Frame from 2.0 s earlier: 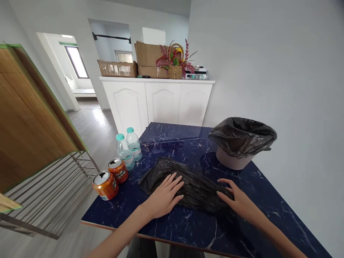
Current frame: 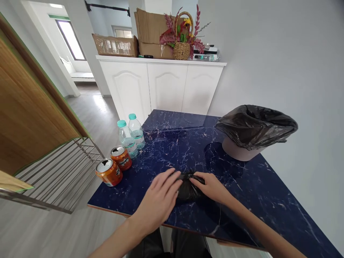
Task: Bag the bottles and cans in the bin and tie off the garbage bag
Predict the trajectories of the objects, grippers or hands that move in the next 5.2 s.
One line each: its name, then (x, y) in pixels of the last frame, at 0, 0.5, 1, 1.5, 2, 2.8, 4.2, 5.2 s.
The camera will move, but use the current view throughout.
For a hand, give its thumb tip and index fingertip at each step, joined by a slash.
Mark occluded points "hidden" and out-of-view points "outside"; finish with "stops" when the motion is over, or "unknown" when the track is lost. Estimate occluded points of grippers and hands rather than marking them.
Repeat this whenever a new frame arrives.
spare black garbage bag: (185, 188) (181, 186) (177, 180) (182, 189) (182, 197) (264, 180) (263, 184) (263, 184)
mauve plastic bin: (243, 145) (243, 145) (243, 145) (243, 145) (243, 145) (243, 145) (243, 145) (199, 151)
translucent black bin liner: (255, 125) (255, 125) (255, 125) (255, 125) (255, 125) (255, 125) (255, 125) (204, 133)
left hand: (176, 192)/(182, 180) (183, 200)/(183, 178) (176, 206)/(177, 179) (180, 187)/(181, 172) (173, 203)/(180, 184) (166, 195)/(170, 182) (164, 199)/(168, 188) (161, 199)/(167, 190)
right hand: (190, 176)/(194, 185) (184, 180)/(178, 168) (185, 182)/(179, 168) (181, 175)/(176, 163) (183, 190)/(187, 187) (268, 170)/(270, 166) (273, 150)/(280, 134) (218, 137)/(220, 135)

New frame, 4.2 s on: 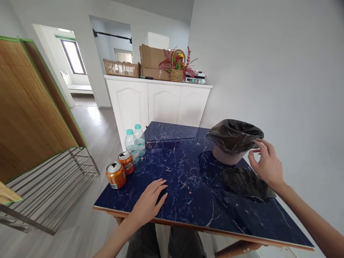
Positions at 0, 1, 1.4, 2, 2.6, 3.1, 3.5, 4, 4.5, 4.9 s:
mauve plastic bin: (229, 151) (194, 155) (186, 167) stops
translucent black bin liner: (235, 135) (198, 140) (188, 152) stops
clear bottle with teal cap: (140, 140) (140, 140) (140, 140) (140, 140) (141, 142) (175, 99) (184, 137) (179, 141) hidden hidden
left hand: (166, 196)/(170, 187) (164, 197)/(169, 189) (165, 196)/(170, 187) (126, 174)/(128, 168) (145, 129)/(141, 126) (179, 81)/(169, 70) (194, 130)/(191, 123) (190, 144)/(187, 141) (149, 118)/(145, 114) (136, 130)/(134, 128)
right hand: (249, 152)/(253, 140) (208, 142)/(210, 141) (204, 156)/(203, 154) (223, 178)/(223, 173) (207, 193)/(204, 191) (220, 176)/(216, 176) (214, 134)/(212, 129) (206, 133)/(201, 127) (222, 141)/(214, 134) (222, 177)/(215, 169)

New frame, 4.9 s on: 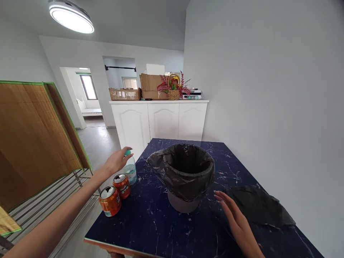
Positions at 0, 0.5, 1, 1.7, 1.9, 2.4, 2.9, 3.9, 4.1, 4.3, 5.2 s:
translucent black bin liner: (184, 171) (184, 171) (184, 171) (184, 171) (184, 171) (184, 171) (184, 171) (187, 174) (186, 176) (186, 174) (190, 154)
clear bottle with teal cap: (129, 168) (188, 147) (191, 170) (191, 170) (191, 170) (191, 170) hidden hidden hidden hidden hidden
orange soda can: (122, 186) (122, 186) (122, 186) (131, 170) (145, 141) (199, 168) (199, 168) (199, 168) (199, 168) (199, 168) hidden
orange soda can: (110, 201) (110, 201) (110, 201) (110, 201) (110, 201) (110, 201) (117, 189) (185, 163) (185, 163) (185, 163) hidden
left hand: (133, 153)/(132, 149) (188, 137)/(182, 130) (181, 150)/(183, 145) (132, 170)/(130, 159) (146, 148)/(137, 132) (156, 166)/(154, 153) (122, 186)/(119, 173) (160, 150)/(157, 149) (159, 153)/(164, 162) (160, 149)/(165, 156) (165, 122)/(163, 119)
right hand: (223, 202)/(217, 192) (219, 211)/(216, 203) (220, 212)/(216, 206) (219, 216)/(216, 210) (219, 216)/(216, 210) (219, 215)/(216, 210) (218, 216)/(215, 211) (221, 202)/(214, 200) (224, 175)/(215, 176) (222, 157)/(213, 159) (216, 130)/(216, 126)

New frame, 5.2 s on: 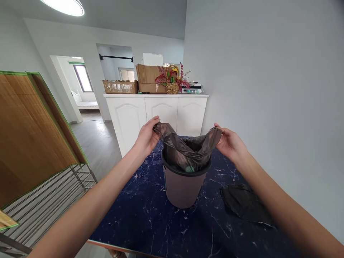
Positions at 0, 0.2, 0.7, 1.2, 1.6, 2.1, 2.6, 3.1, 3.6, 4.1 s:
translucent black bin liner: (187, 153) (186, 147) (186, 142) (186, 130) (182, 108) (162, 172) (188, 245) (185, 222) (190, 219) (189, 246)
left hand: (160, 120)/(159, 117) (160, 115)/(158, 113) (163, 102)/(159, 100) (167, 84)/(161, 84) (115, 16)/(96, 19) outside (72, 190)/(69, 168) (111, 187)/(109, 173) (119, 169)/(122, 171) (164, 189)/(158, 200)
right hand: (215, 129)/(216, 124) (214, 128)/(216, 123) (215, 117)/(217, 111) (215, 111)/(220, 108) (235, 70)/(248, 59) (312, 60)/(335, 23) (333, 210)/(305, 178) unknown

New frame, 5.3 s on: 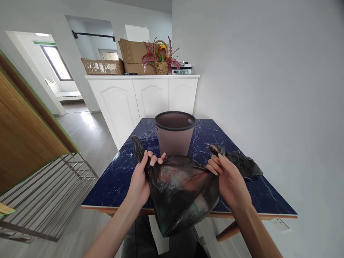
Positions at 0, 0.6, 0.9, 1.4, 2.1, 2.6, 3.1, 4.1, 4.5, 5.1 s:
translucent black bin liner: (182, 192) (185, 192) (184, 188) (180, 198) (180, 202) (182, 199) (180, 206) (177, 203) (174, 205) (175, 198)
left hand: (150, 150)/(151, 159) (149, 147)/(145, 159) (157, 148)/(155, 162) (175, 160)/(175, 173) (174, 166)/(173, 168) (169, 156)/(169, 161) (174, 170)/(177, 171) (170, 170)/(169, 172) (176, 157)/(182, 166) (159, 156)/(163, 159)
right hand: (219, 154)/(219, 161) (214, 175)/(206, 169) (208, 150)/(195, 157) (181, 156)/(181, 169) (175, 164)/(180, 171) (182, 160)/(182, 170) (173, 167)/(177, 177) (181, 165)/(178, 164) (184, 165)/(176, 170) (206, 195)/(201, 201)

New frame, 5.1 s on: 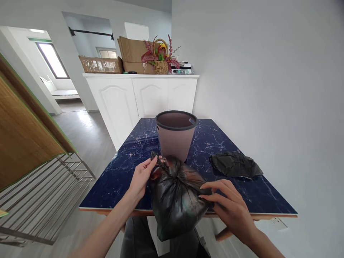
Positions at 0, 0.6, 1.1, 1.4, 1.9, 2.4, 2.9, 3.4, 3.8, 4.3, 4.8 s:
spare black garbage bag: (235, 165) (235, 165) (235, 165) (235, 165) (235, 165) (231, 161) (220, 173) (211, 198) (194, 192) (175, 169) (184, 198)
translucent black bin liner: (177, 199) (178, 198) (231, 139) (218, 131) (215, 135) stops
left hand: (160, 156)/(164, 158) (156, 160)/(161, 156) (156, 168)/(157, 170) (157, 171)/(158, 172) (158, 171)/(159, 173) (157, 173)/(159, 174) (160, 172)/(160, 174) (200, 178)/(193, 188) (167, 177)/(158, 189) (112, 160)/(114, 169) (194, 210)/(184, 196)
right hand: (209, 195)/(204, 201) (190, 176)/(189, 181) (240, 124)/(244, 126) (225, 122)/(226, 125) (224, 130)/(225, 128) (222, 170)/(220, 164) (231, 165)/(225, 168) (234, 162)/(224, 157) (229, 176)/(212, 173) (238, 174)/(220, 178) (203, 189)/(191, 179)

